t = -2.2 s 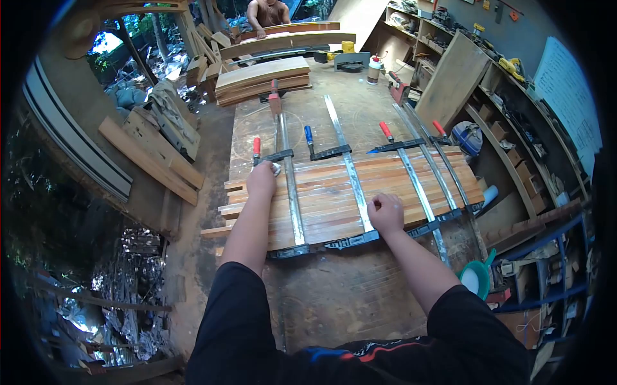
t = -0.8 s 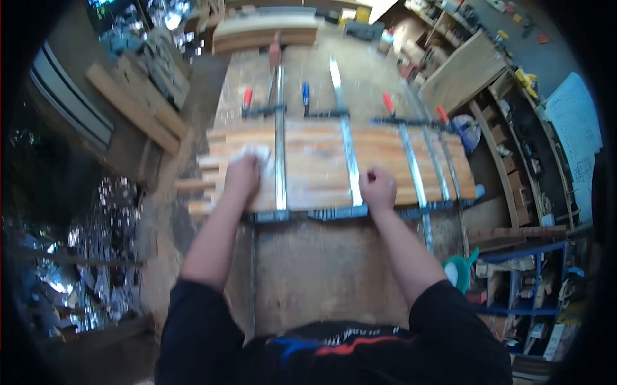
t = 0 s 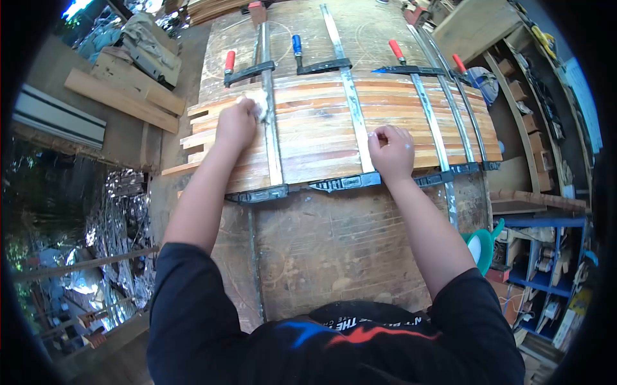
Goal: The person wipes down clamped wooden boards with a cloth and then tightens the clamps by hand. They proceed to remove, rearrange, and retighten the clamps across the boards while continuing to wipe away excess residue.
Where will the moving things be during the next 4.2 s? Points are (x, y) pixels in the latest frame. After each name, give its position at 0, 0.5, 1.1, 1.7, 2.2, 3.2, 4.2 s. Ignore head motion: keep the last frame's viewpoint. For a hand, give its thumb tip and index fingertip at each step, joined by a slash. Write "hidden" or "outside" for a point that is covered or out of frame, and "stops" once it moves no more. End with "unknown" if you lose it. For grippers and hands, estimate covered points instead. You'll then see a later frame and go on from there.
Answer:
white wiping cloth: (256, 104) (250, 152) (277, 187) (299, 155) (277, 80) (290, 152) (280, 95)
left hand: (253, 107)/(254, 104) (252, 160)/(248, 155) (262, 176)/(264, 169) (288, 223)/(269, 196) (292, 220)/(274, 193) (288, 224)/(272, 197) (285, 220)/(274, 194)
right hand: (375, 135)/(378, 138) (376, 137)/(379, 140) (256, 223)/(269, 162) (308, 166)/(309, 149) (278, 87)/(278, 86) (291, 147)/(285, 143) (281, 90)/(282, 87)

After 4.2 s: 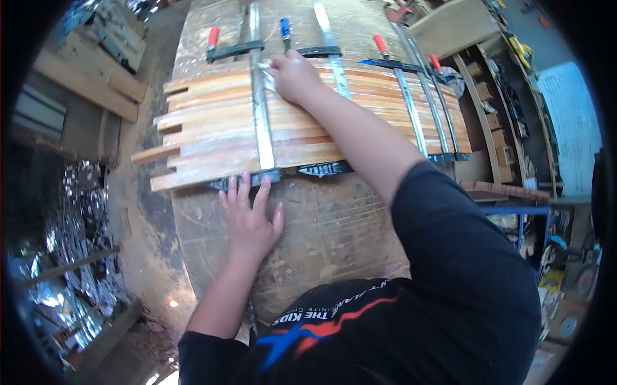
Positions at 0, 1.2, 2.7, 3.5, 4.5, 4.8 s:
white wiping cloth: (270, 75) (319, 96) (339, 155) (319, 81) (276, 63) (382, 73)
right hand: (272, 69)/(272, 67) (325, 96)/(325, 93) (346, 147)/(347, 149) (328, 87)/(328, 81) (276, 73)/(274, 73) (382, 76)/(386, 77)

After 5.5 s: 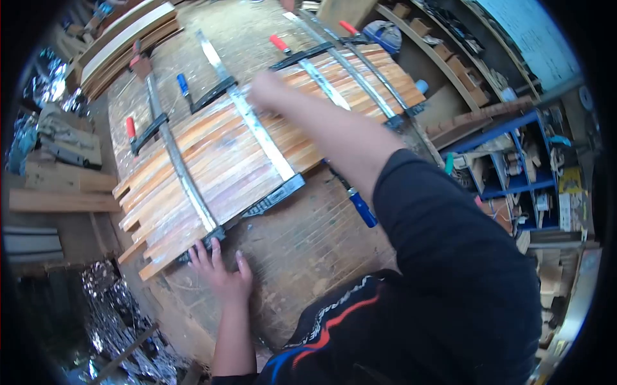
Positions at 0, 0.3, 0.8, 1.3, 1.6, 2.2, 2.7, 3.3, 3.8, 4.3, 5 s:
white wiping cloth: (251, 95) (296, 68) (348, 90) (319, 60) (371, 116) (340, 90) (309, 65) (320, 61) (386, 95) (351, 60) (337, 51)
right hand: (256, 97)/(262, 94) (301, 70)/(301, 70) (358, 97)/(352, 91) (329, 67)/(325, 65) (376, 113)/(374, 112) (343, 91)/(341, 91) (314, 60)/(312, 62) (327, 65)/(329, 66) (387, 90)/(386, 89) (349, 61)/(350, 61) (344, 51)/(344, 51)

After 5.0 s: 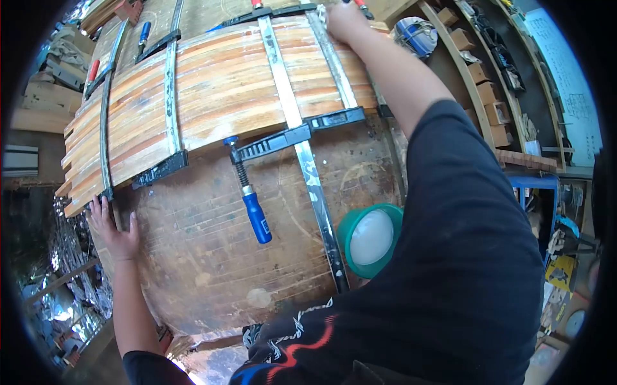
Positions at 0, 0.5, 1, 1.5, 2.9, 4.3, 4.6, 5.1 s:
white wiping cloth: (323, 16) (388, 107) (466, 258) (350, 289) (381, 245) (378, 237) stops
left hand: (128, 214)/(104, 197) (130, 214)/(104, 196) (123, 325)/(123, 318) (114, 341)/(117, 345) (322, 356)/(326, 348) (505, 105)/(498, 96) (482, 49)/(472, 44) (450, 64)/(442, 67)
right hand: (330, 18)/(333, 18) (404, 119)/(398, 104) (479, 270)/(478, 249) (352, 326)/(346, 307) (420, 282)/(420, 268) (498, 99)/(496, 100) (466, 55)/(465, 58) outside

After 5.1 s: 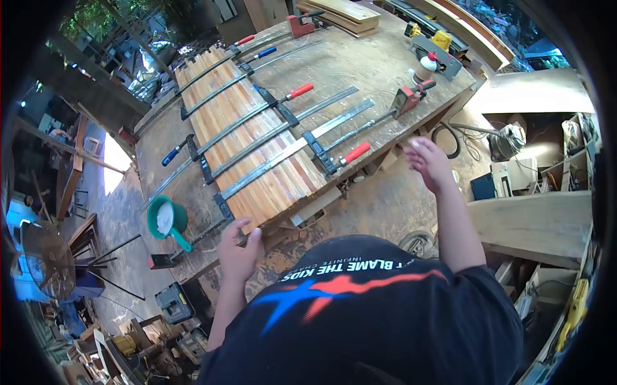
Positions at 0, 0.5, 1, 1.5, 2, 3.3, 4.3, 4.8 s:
left hand: (254, 228)/(246, 219) (231, 191)/(209, 197) (237, 189)/(208, 196) (238, 187)/(209, 195) (237, 188)/(208, 193) (204, 181)/(218, 176) (189, 176)/(208, 164) (191, 182)/(204, 173)
right hand: (414, 142)/(410, 143) (372, 90)/(361, 101) (381, 83)/(355, 92) (379, 83)/(354, 91) (367, 91)/(358, 95) (287, 134)/(293, 113) (315, 122)/(320, 105) (314, 120)/(320, 105)

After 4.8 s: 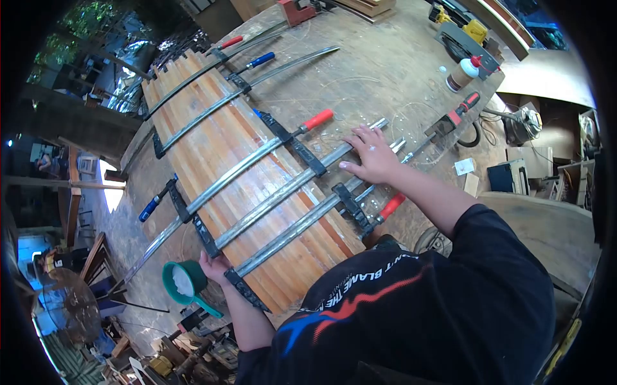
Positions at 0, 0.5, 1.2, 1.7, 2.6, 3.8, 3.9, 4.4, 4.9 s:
long bar clamp with blue handle and blue tip: (195, 207) (195, 207) (195, 207) (195, 207) (195, 207) (195, 207) (195, 207) (227, 190) (212, 217)
left hand: (202, 251)/(213, 236) (210, 238)/(219, 226) (219, 240)/(232, 240) (218, 238)/(231, 238) (202, 288)/(192, 288) (153, 305)/(150, 302) (152, 290)/(147, 286) (164, 260)/(160, 264) (166, 260)/(160, 263)
right hand: (343, 165)/(347, 137) (343, 160)/(344, 133) (342, 162)/(346, 137) (341, 161)/(345, 138) (344, 164)/(349, 139) (167, 257)/(170, 236) (174, 243)/(167, 224) (169, 223)/(170, 215) (171, 221)/(174, 213)

